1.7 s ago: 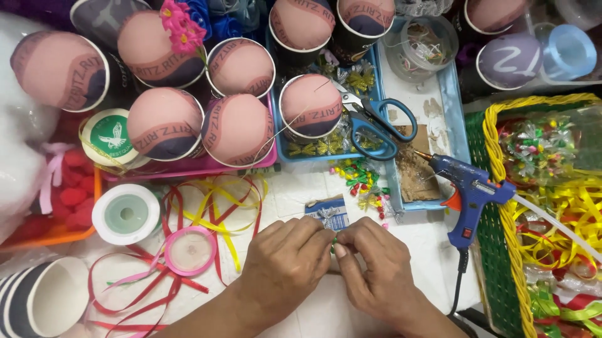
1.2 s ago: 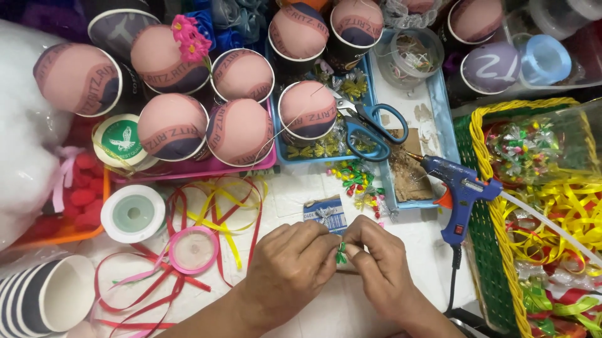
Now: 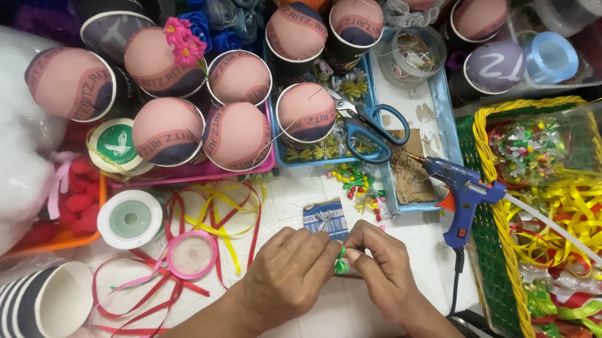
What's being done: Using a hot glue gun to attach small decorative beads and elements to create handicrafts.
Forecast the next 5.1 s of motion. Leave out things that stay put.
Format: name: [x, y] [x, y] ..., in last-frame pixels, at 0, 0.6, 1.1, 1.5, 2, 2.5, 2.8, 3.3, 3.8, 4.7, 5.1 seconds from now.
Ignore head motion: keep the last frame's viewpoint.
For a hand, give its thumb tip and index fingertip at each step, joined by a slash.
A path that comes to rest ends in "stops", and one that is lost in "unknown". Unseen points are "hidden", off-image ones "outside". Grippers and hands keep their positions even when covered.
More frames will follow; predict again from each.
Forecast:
small green ribbon bow: [340, 262] [340, 266] [340, 262] [340, 262] [341, 261] [345, 253] [340, 251] [343, 253] [338, 249] [330, 242] [332, 243]
left hand: [336, 251]/[337, 242] [337, 256]/[336, 246] [335, 254]/[336, 243] [334, 256]/[338, 242] [334, 253]/[336, 243] [336, 244]/[336, 240] [346, 255]/[338, 244] [333, 238]/[330, 247] [338, 253]/[339, 249] [331, 236]/[321, 245] [333, 243]/[324, 251]
right hand: [353, 250]/[353, 261] [351, 247]/[353, 262] [354, 245]/[352, 258] [350, 249]/[342, 252] [352, 249]/[349, 253] [353, 246]/[349, 247] [349, 250]/[347, 249] [355, 248]/[349, 248] [338, 250]/[336, 248] [336, 246]/[339, 249] [342, 248]/[339, 254]

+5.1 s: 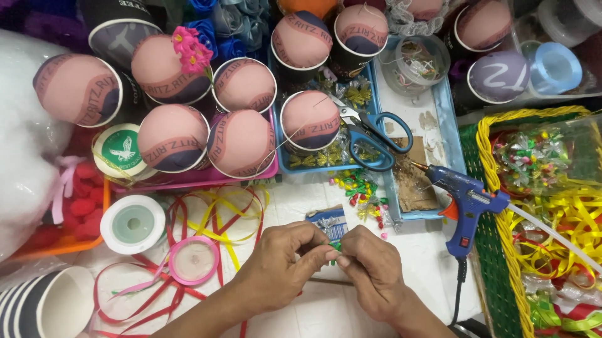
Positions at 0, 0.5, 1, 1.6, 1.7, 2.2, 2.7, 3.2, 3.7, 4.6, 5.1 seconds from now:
small green ribbon bow: [335, 250] [338, 256] [340, 263] [340, 263] [342, 262] [340, 249] [343, 248] [341, 246] [345, 245] [337, 252] [341, 255]
left hand: [336, 250]/[326, 258] [339, 254]/[330, 260] [341, 258]/[328, 268] [340, 252]/[334, 261] [340, 252]/[336, 260] [345, 261]/[328, 264] [336, 251]/[330, 258] [330, 247]/[324, 255] [331, 247]/[322, 256] [326, 246]/[325, 252] [334, 249]/[337, 244]

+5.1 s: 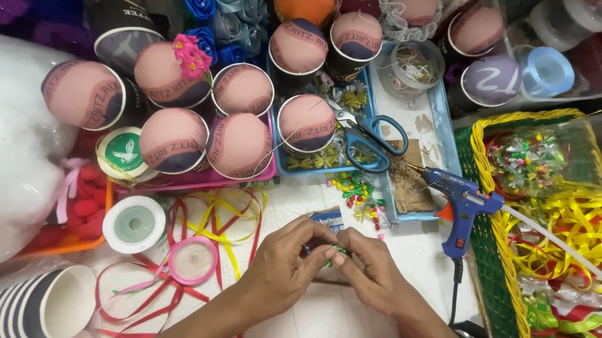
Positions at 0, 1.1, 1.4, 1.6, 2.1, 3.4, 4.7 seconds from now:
small green ribbon bow: [337, 253] [340, 264] [337, 271] [334, 256] [325, 232] stops
left hand: [329, 247]/[332, 242] [328, 262]/[331, 258] [329, 271]/[323, 267] [325, 262]/[323, 258] [319, 236]/[317, 240] [317, 234]/[312, 240] [315, 235]/[310, 238]
right hand: [337, 254]/[341, 262] [346, 261]/[350, 265] [345, 267]/[348, 270] [347, 253]/[344, 256] [353, 234]/[345, 230] [340, 231]/[339, 238] [335, 228]/[334, 231]

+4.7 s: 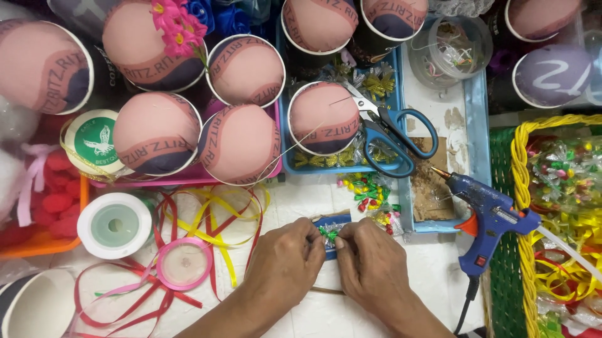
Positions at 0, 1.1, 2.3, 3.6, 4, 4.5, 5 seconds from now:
thin wooden stick: [333, 292] [333, 279] [422, 228] [388, 231] [385, 228] stops
left hand: [319, 241]/[314, 244] [314, 231]/[307, 241] [317, 240]/[319, 229] [318, 242]/[319, 233] stops
right hand: [345, 239]/[343, 242] [342, 286]/[351, 280] [409, 238]/[415, 230] [372, 236]/[377, 235] [368, 235]/[373, 234] stops

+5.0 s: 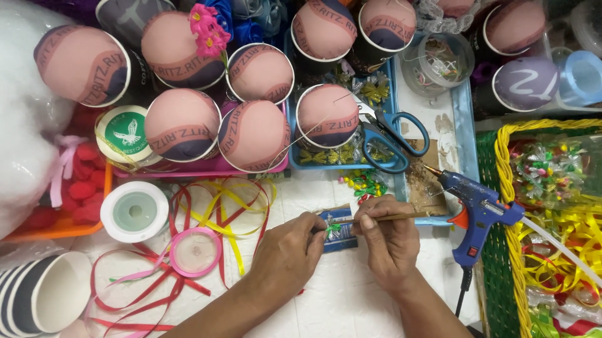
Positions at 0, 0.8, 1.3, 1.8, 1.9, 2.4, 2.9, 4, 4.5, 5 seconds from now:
thin wooden stick: [384, 218] [393, 219] [392, 218] [397, 215] [396, 214] [399, 214] [428, 222] [397, 227] [390, 229] [388, 227]
left hand: [322, 234]/[321, 228] [321, 232]/[320, 220] [321, 232]/[325, 228] [321, 233]/[324, 228] [321, 235]/[325, 229] [321, 232]/[321, 229] [322, 228]/[327, 214] [321, 227]/[316, 220] stops
right hand: [367, 218]/[371, 217] [379, 219]/[386, 216] [379, 219]/[385, 215] [386, 214]/[392, 211] [391, 212]/[398, 209] [394, 211]/[402, 207] [421, 220]/[434, 215] [383, 226]/[393, 219] [372, 228]/[382, 223] [371, 225]/[379, 223]

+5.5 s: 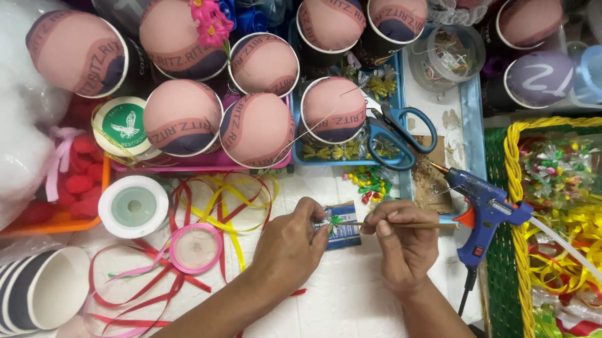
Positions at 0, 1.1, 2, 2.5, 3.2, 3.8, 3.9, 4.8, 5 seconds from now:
small green ribbon bow: [333, 222] [334, 222] [334, 221] [334, 220] [327, 231] [339, 236] [353, 248] [539, 227] [471, 208]
small silver ribbon bow: [327, 220] [329, 220] [329, 219] [329, 218] [325, 225] [335, 231] [347, 244] [504, 225] [461, 196]
thin wooden stick: [400, 225] [395, 216] [392, 215] [391, 216] [395, 217] [392, 219] [402, 224] [582, 200] [529, 180]
left hand: [328, 228]/[320, 216] [327, 228]/[320, 215] [327, 228]/[319, 217] [327, 228]/[319, 216] [320, 228]/[324, 218] [329, 226]/[328, 228] [342, 236]/[337, 239] [495, 243]/[478, 187] [456, 215]/[454, 188]
right hand: [385, 223]/[396, 220] [378, 214]/[387, 211] [377, 214]/[385, 211] [380, 214]/[388, 211] [392, 210]/[399, 202] [390, 212]/[389, 205] [402, 218]/[400, 211] [525, 221]/[560, 254] [481, 198]/[477, 207]

